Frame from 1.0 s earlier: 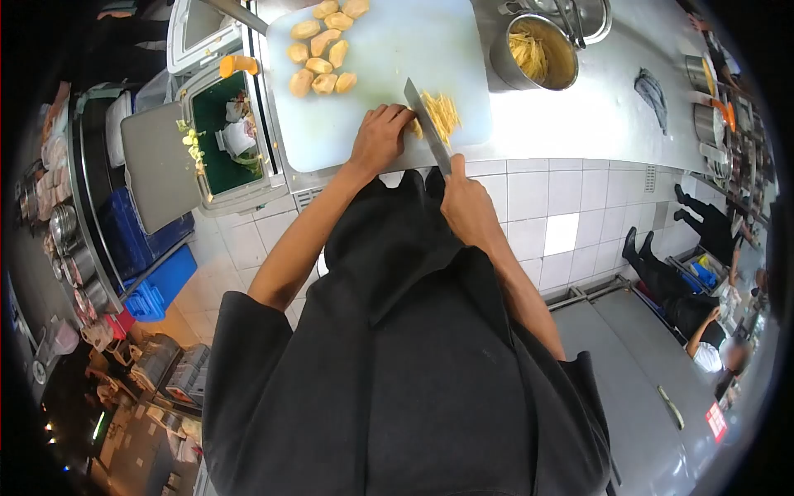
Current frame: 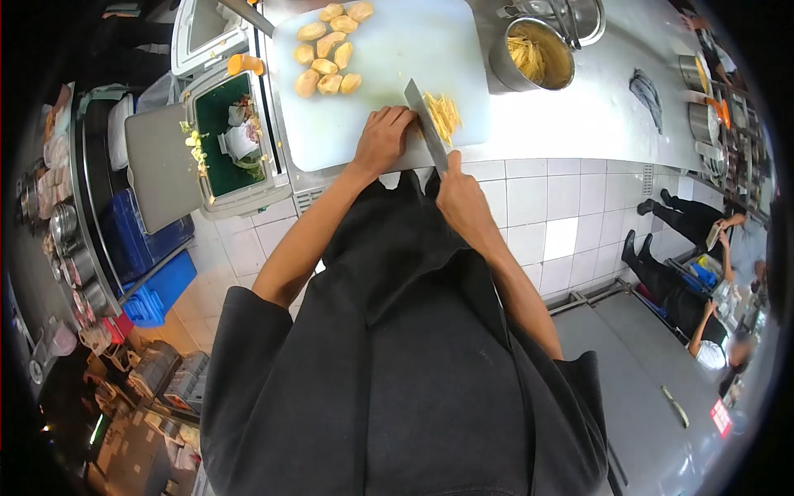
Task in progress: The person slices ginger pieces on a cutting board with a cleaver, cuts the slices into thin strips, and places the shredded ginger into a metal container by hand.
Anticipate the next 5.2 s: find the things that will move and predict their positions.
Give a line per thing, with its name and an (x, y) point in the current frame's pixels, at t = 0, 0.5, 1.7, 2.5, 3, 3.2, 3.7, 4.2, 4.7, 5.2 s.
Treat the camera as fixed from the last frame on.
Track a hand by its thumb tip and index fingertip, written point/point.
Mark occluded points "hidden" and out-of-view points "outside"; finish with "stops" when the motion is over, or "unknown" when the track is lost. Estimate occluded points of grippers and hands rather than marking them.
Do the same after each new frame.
steel cleaver: (427, 126) (425, 122) (419, 122) (414, 120) (413, 122) (414, 123) (415, 125) (449, 121) (466, 120) (496, 139)
left hand: (402, 123)/(413, 112) (404, 120)/(412, 110) (397, 124)/(407, 113) (396, 125)/(404, 114) (393, 124)/(401, 115) (391, 123)/(401, 113) (394, 120)/(399, 112) (366, 71)/(406, 86) (373, 68)/(441, 81) (435, 104)/(415, 86)
right hand: (442, 173)/(453, 163) (440, 165)/(450, 153) (432, 169)/(443, 158) (429, 168)/(438, 158) (431, 172)/(438, 163) (433, 170)/(439, 160) (428, 167)/(438, 157) (456, 148)/(463, 141) (478, 143)/(481, 136) (496, 158)/(502, 152)

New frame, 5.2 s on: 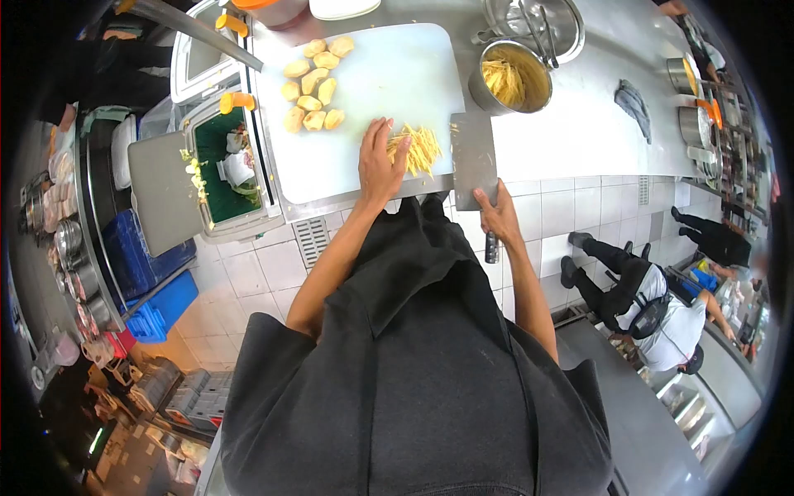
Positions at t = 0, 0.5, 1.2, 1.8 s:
steel cleaver: (475, 166) (420, 155) (571, 108) (580, 104)
bunch of shredded ginger: (417, 150) (401, 139) (604, 100) (604, 100)
left hand: (412, 137)/(394, 119) (424, 132)/(398, 106) (537, 45)/(533, 43) (564, 80)/(553, 54)
right hand: (474, 186)/(482, 178) (412, 187)/(424, 176) (574, 135)/(578, 131) (583, 127)/(583, 124)

